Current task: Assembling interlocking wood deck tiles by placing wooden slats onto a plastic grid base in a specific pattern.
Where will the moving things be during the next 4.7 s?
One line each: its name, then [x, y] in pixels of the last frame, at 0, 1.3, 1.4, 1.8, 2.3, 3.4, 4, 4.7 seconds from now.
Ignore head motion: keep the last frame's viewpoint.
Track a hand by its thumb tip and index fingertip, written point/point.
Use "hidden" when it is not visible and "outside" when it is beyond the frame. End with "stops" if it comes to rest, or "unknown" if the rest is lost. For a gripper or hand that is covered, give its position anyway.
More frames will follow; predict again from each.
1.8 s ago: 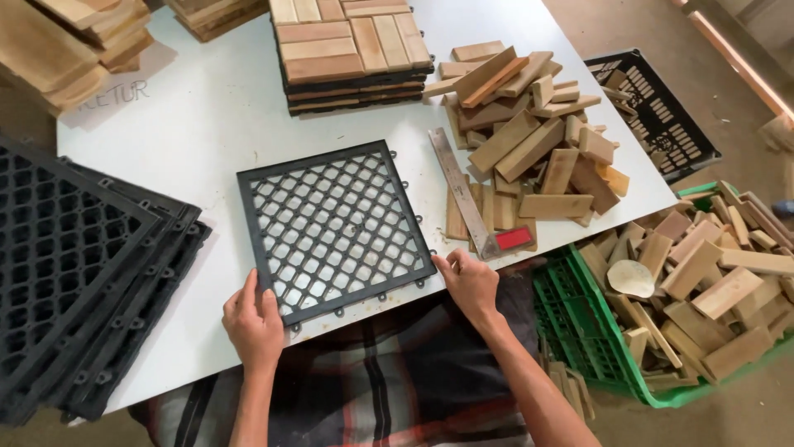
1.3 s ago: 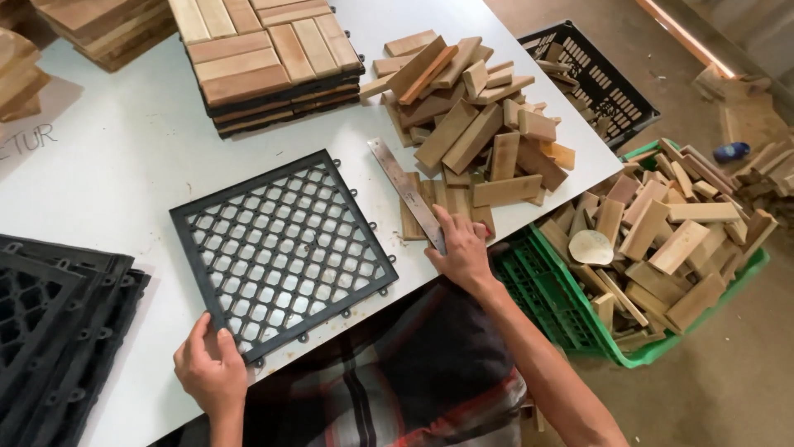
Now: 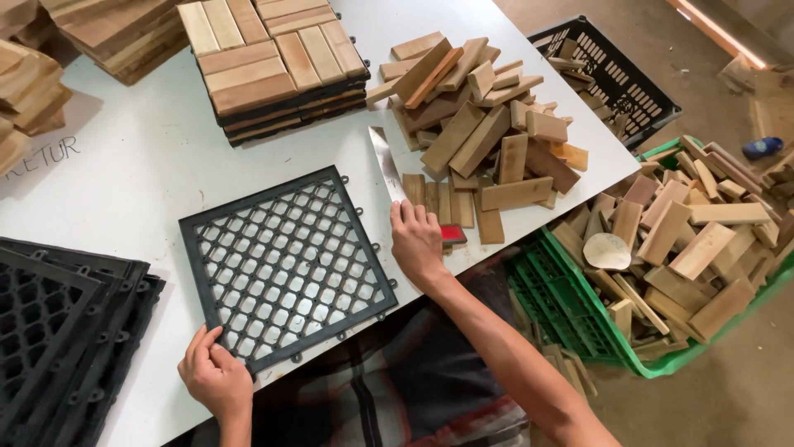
metal try square with red handle: [397, 192] [415, 202] stops
pale wooden slat with rough edge: hidden [473, 177] [472, 194] [366, 313] [333, 335] [326, 383] [324, 388] [315, 392]
left hand: [212, 351]/[221, 331] [218, 346]/[223, 335] [221, 344]/[221, 334] [333, 333]/[342, 312] [261, 351]/[306, 329] [290, 362]/[324, 371] [294, 368]/[316, 387] [274, 404]/[301, 375]
right hand: [407, 224]/[397, 202] [507, 169]/[508, 172] [515, 185]/[510, 193] [407, 272]/[403, 285] [387, 295]/[374, 324] [349, 390]/[356, 407] [341, 406]/[342, 409] [345, 414]/[334, 401]

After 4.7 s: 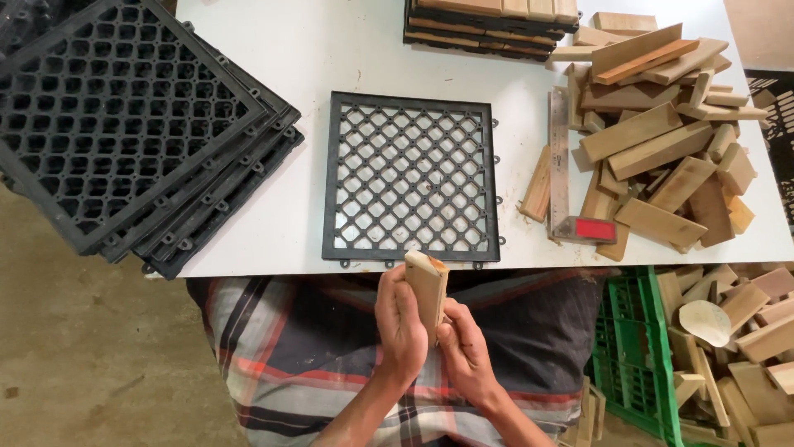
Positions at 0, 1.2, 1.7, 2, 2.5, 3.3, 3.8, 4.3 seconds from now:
pale wooden slat with rough edge: [427, 296] [405, 284] [362, 186] [232, 8] hidden hidden hidden hidden
orange-brown wooden slat: [537, 185] [537, 185] [537, 185] [537, 185] [537, 185] [537, 185] [526, 192] [459, 246]
left hand: [400, 286]/[421, 275] [416, 256]/[400, 251] [370, 204]/[377, 207] [319, 121]/[305, 122] [432, 233]/[432, 221] [439, 247]/[437, 228] [437, 247]/[433, 231] [453, 252]/[445, 240]
right hand: [444, 328]/[431, 312] [412, 311]/[410, 284] [378, 196]/[372, 209] [298, 96]/[316, 94] [498, 206]/[503, 202] [509, 219]/[530, 205] [556, 219]/[561, 188] [480, 277]/[486, 245]

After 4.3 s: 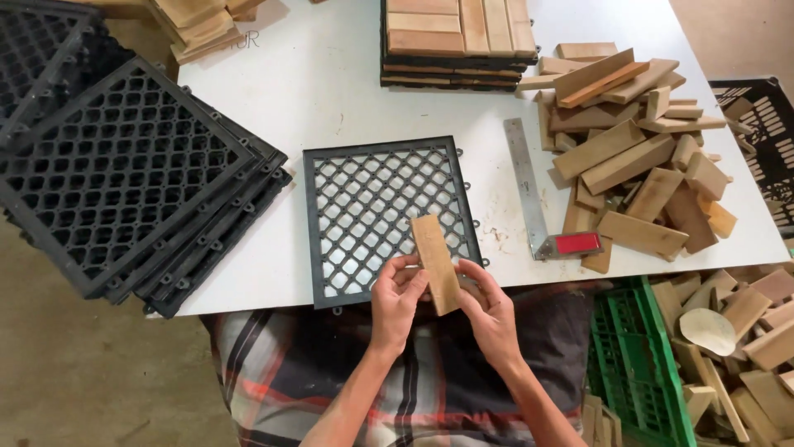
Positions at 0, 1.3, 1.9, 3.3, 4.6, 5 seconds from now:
orange-brown wooden slat: [437, 264] [364, 224] [246, 68] stops
tan wooden slat: [598, 149] [598, 149] hidden [444, 235] [359, 297] [364, 268]
left hand: [429, 271]/[422, 260] [372, 233]/[378, 224] [298, 147]/[274, 138] [409, 219]/[431, 218] [307, 301]/[311, 289] [356, 274]/[344, 255]
right hand: [457, 293]/[461, 262] [377, 231]/[382, 255] [283, 128]/[295, 135] [463, 258]/[457, 245] [389, 308]/[370, 278] [393, 291]/[389, 267]

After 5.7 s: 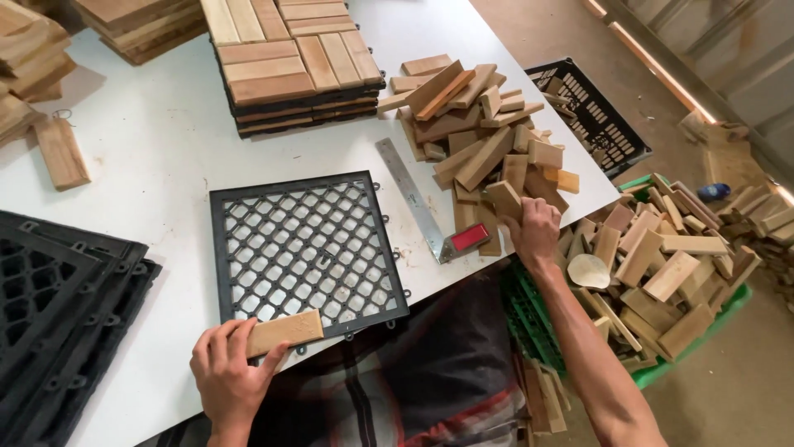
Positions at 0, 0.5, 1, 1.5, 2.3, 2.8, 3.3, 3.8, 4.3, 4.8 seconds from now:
metal try square with red handle: [418, 209] [418, 209] [418, 209] [418, 209] [418, 209] [414, 209] [403, 219] [394, 221] stops
tan wooden slat: [509, 202] [348, 309] [320, 303] [269, 304] [266, 314] stops
left hand: [285, 343]/[251, 324] [329, 320]/[294, 297] [264, 310]/[273, 297] [225, 317]/[219, 297] [202, 341]/[207, 309] [215, 341]/[218, 310] [219, 342]/[222, 315] [219, 340]/[224, 314] [217, 341]/[223, 315] [319, 339]/[318, 325]
right hand: [503, 217]/[521, 204] [361, 315]/[352, 288] [349, 328]/[353, 272] [310, 299]/[299, 283] [324, 298]/[313, 286] [432, 230]/[438, 206] [432, 266]/[450, 245] [445, 229]/[479, 208] [475, 260]/[486, 243] [501, 264]/[488, 249]

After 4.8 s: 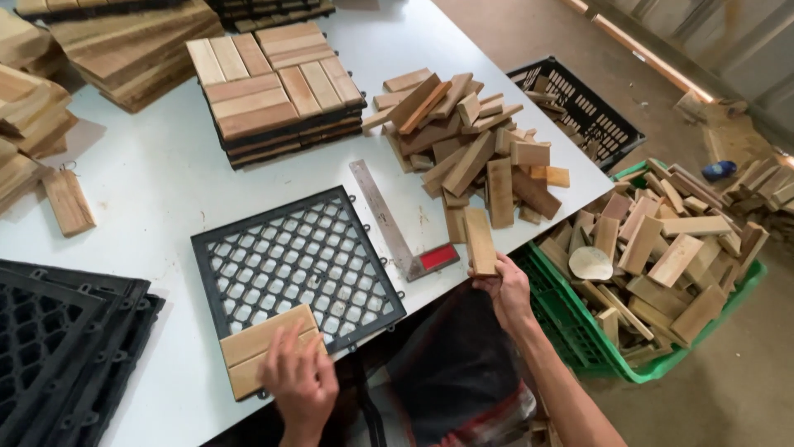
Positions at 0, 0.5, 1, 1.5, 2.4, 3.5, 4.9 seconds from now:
golden wooden slat: [480, 242] [384, 300] [369, 309] [363, 321] [446, 232] stops
reddish-brown wooden slat: [500, 192] [500, 192] [500, 192] [500, 192] [500, 192] [464, 241] [254, 311]
left hand: [322, 351]/[320, 338] [359, 297]/[374, 298] [324, 311]/[345, 311] [349, 323]/[338, 319] [283, 335]/[285, 332] [320, 323]/[321, 320] [219, 330]/[213, 315]
right hand: [497, 262]/[484, 248] [417, 318]/[412, 286] [403, 312]/[400, 283] [400, 320]/[395, 291] [462, 251]/[472, 235] [485, 243]/[466, 250] [295, 304]/[298, 280]

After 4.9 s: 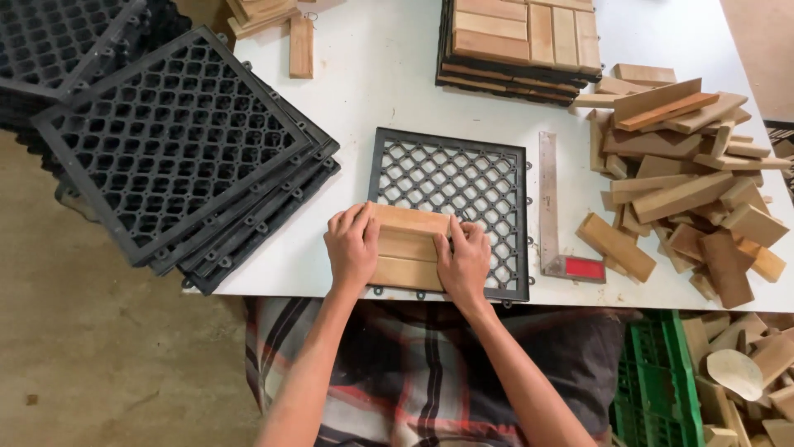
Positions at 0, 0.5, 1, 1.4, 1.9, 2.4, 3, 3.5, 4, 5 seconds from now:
golden wooden slat: [615, 246] [615, 246] [615, 246] [615, 246] [615, 246] [615, 246] [615, 246] [615, 246] [620, 247] [519, 284]
narrow brown wooden slat: [682, 196] [682, 196] [682, 196] [692, 197] [506, 243] [497, 274] [493, 283] [483, 288] stops
left hand: [373, 220]/[372, 204] [363, 218]/[362, 228] [378, 223]/[373, 210] [376, 225]/[371, 213] [420, 246]/[425, 236] [463, 263]/[474, 264] [457, 261]/[457, 256] [455, 271]/[449, 245] [488, 300]/[482, 268] [490, 282]/[481, 255]
right hand: [440, 235]/[452, 216] [445, 232]/[448, 222] [631, 224]/[664, 214] [660, 203]/[694, 205] [545, 268]/[535, 249] [520, 301]/[531, 265] [531, 300]/[528, 273] [535, 301]/[535, 290] [633, 275]/[643, 245] [545, 309]/[543, 282]

